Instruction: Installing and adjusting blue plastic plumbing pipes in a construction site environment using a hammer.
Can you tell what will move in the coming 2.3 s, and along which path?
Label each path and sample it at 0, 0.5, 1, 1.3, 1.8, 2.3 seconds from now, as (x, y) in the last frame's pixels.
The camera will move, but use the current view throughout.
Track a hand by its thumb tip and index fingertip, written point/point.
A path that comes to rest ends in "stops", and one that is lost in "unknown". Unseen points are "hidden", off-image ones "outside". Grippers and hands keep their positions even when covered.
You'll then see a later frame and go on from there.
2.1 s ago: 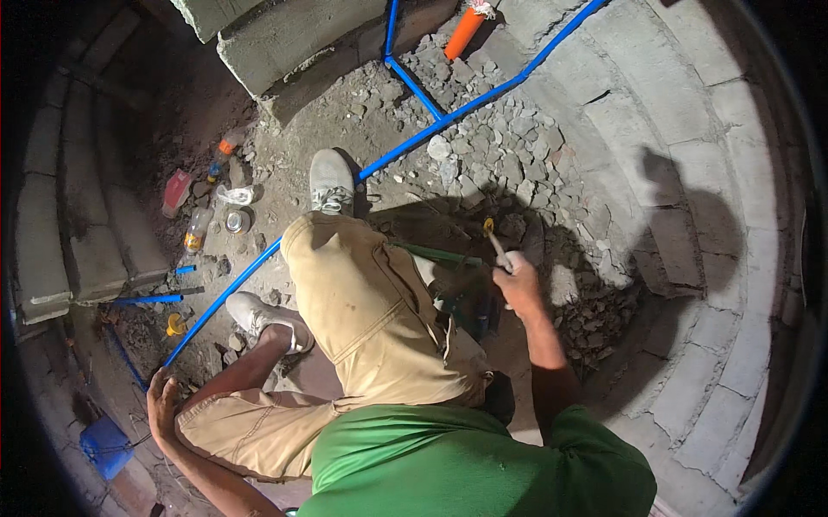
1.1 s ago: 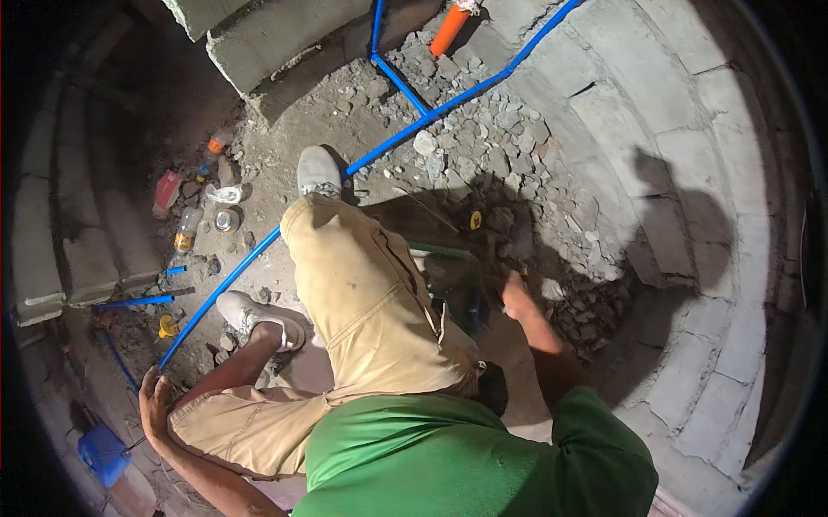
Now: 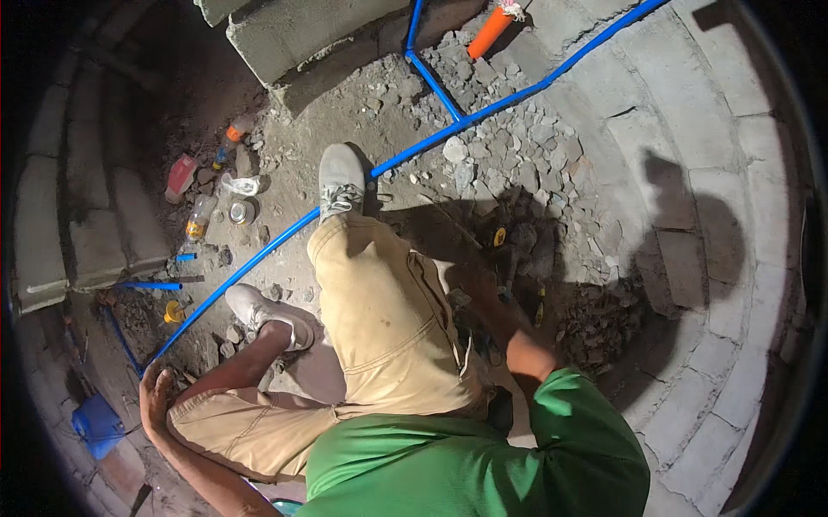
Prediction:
green-framed hacksaw: hidden (520, 300) (514, 363) (508, 365) (508, 365) hidden
left hand: (165, 372)/(158, 361) (160, 362)/(156, 350) (162, 359)/(156, 348) (159, 364)/(156, 354) (159, 368)/(152, 353) (162, 338)/(166, 320)
right hand: (464, 285)/(464, 270) (510, 325)/(517, 329) (508, 330)/(500, 331) (504, 328)/(494, 327) (517, 323)/(520, 325) (510, 291)/(515, 283)

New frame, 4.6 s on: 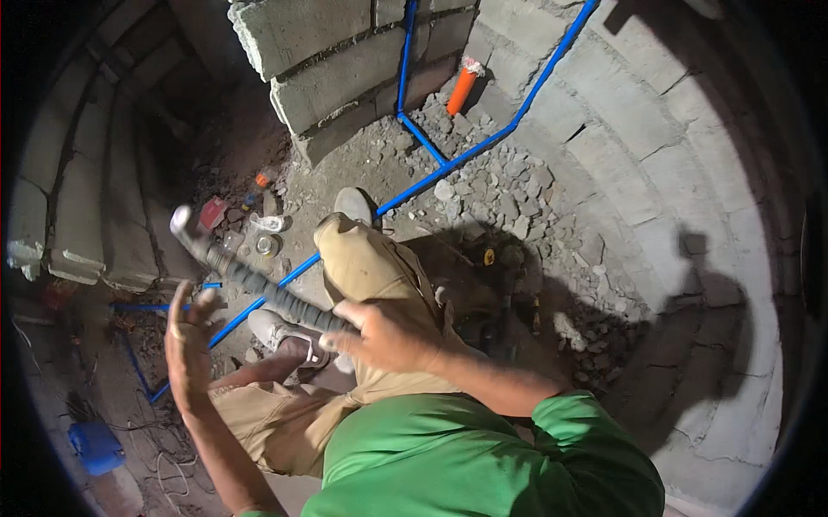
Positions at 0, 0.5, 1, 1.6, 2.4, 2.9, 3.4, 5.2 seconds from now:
claw hammer with black wrapped handle: (252, 279) (266, 318) (320, 235) (463, 234) (526, 309) (517, 288) (519, 281) (514, 311)
left hand: (178, 326)/(188, 284) (226, 306)/(244, 295) (311, 257)/(311, 224) (426, 253)/(449, 206) (210, 350)/(210, 341) (201, 362)/(198, 356) (194, 372)/(193, 369) (186, 388)/(184, 380)
right hand: (332, 340)/(341, 325) (333, 359)/(335, 323) (492, 198)/(456, 193) (502, 261)/(497, 258) (536, 321)/(542, 313) (537, 283)/(546, 278) (535, 269)/(547, 262) (550, 330)/(543, 332)

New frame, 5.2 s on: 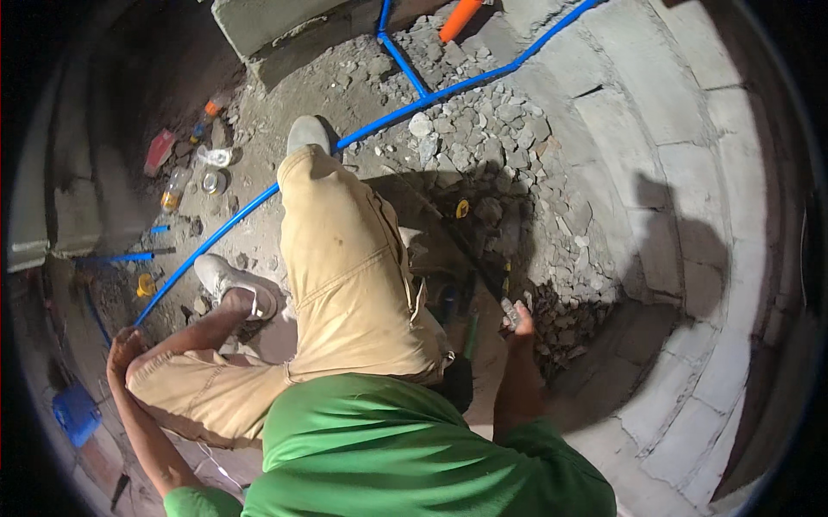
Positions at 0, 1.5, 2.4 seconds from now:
claw hammer with black wrapped handle: (484, 273) (474, 273) (454, 232)
left hand: (140, 345)/(137, 337) (146, 314)/(147, 304) (135, 345)/(136, 343)
right hand: (520, 302)/(512, 302) (522, 291)/(521, 289) (494, 255)/(483, 250)

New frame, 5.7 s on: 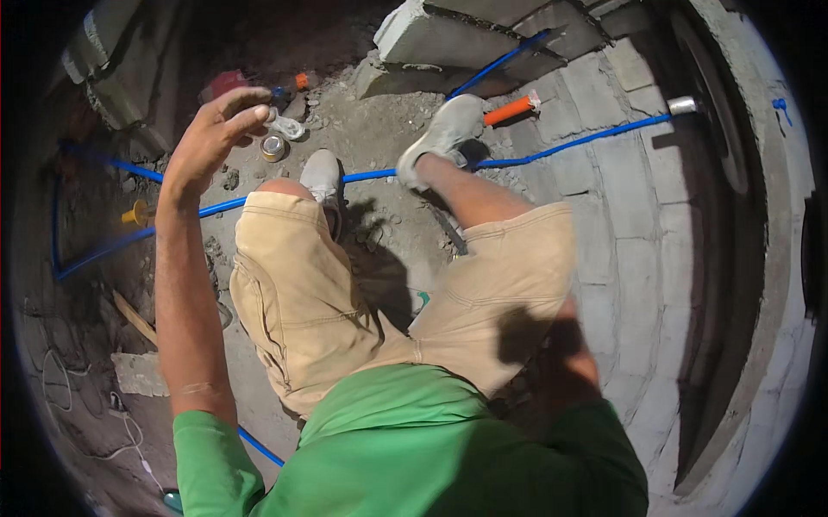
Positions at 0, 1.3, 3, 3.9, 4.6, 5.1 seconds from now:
claw hammer with black wrapped handle: (450, 233) (463, 260) (452, 242) (463, 215) (478, 196) (482, 170)
left hand: (266, 110)/(269, 101) (473, 318)/(471, 308) (479, 309)/(483, 306) (483, 256)/(476, 256) (481, 208)/(478, 207) (488, 154)/(481, 164)
right hand: (570, 209)/(558, 205) (464, 256)/(479, 264) (467, 256)/(477, 258) (491, 228)/(484, 232) (491, 172)/(491, 182) (491, 149)/(486, 160)

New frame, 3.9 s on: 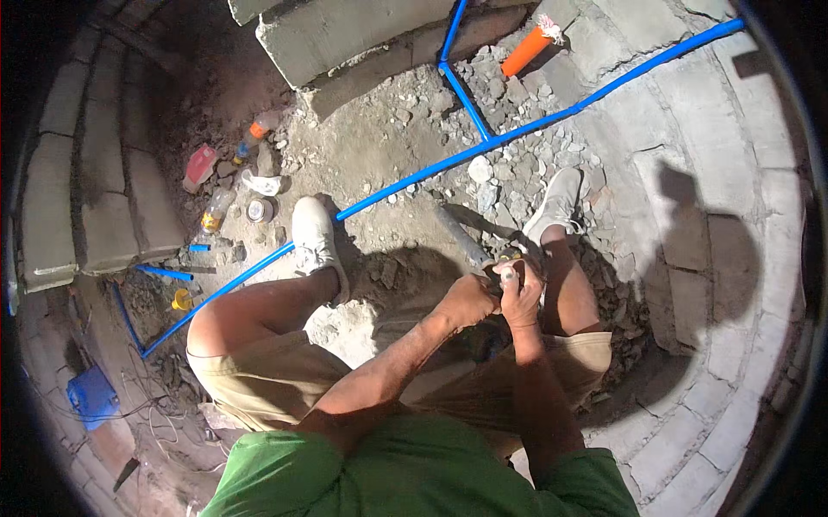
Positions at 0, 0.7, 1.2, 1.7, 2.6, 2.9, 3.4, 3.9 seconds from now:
claw hammer with black wrapped handle: (471, 247) (476, 231) (476, 191) (465, 160) (474, 135) (477, 128) (494, 107) (505, 52)
left hand: (500, 303)/(495, 297) (480, 251)/(481, 244) (478, 166)/(475, 178) (468, 114)/(458, 123) (466, 80)/(459, 80) (497, 69)/(490, 77) (517, 102)/(495, 71) (541, 128)/(506, 101)
right hand: (507, 265)/(504, 264) (490, 191)/(498, 199) (485, 151)/(485, 166) (478, 118)/(486, 133) (480, 59)/(482, 71) (491, 41)/(504, 62) (538, 0)/(553, 27) unknown

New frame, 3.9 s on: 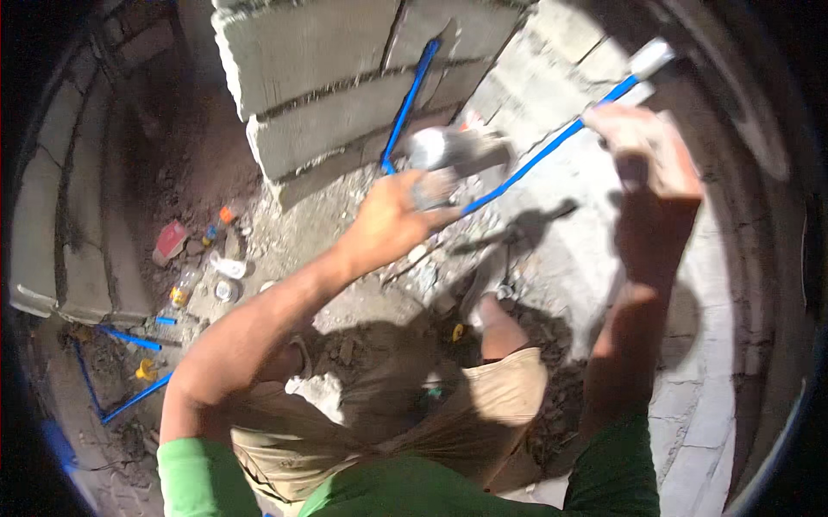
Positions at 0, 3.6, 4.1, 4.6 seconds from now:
claw hammer with black wrapped handle: (442, 165) (333, 347) outside hidden
left hand: (465, 214)/(443, 198) (357, 310)/(347, 309) unknown

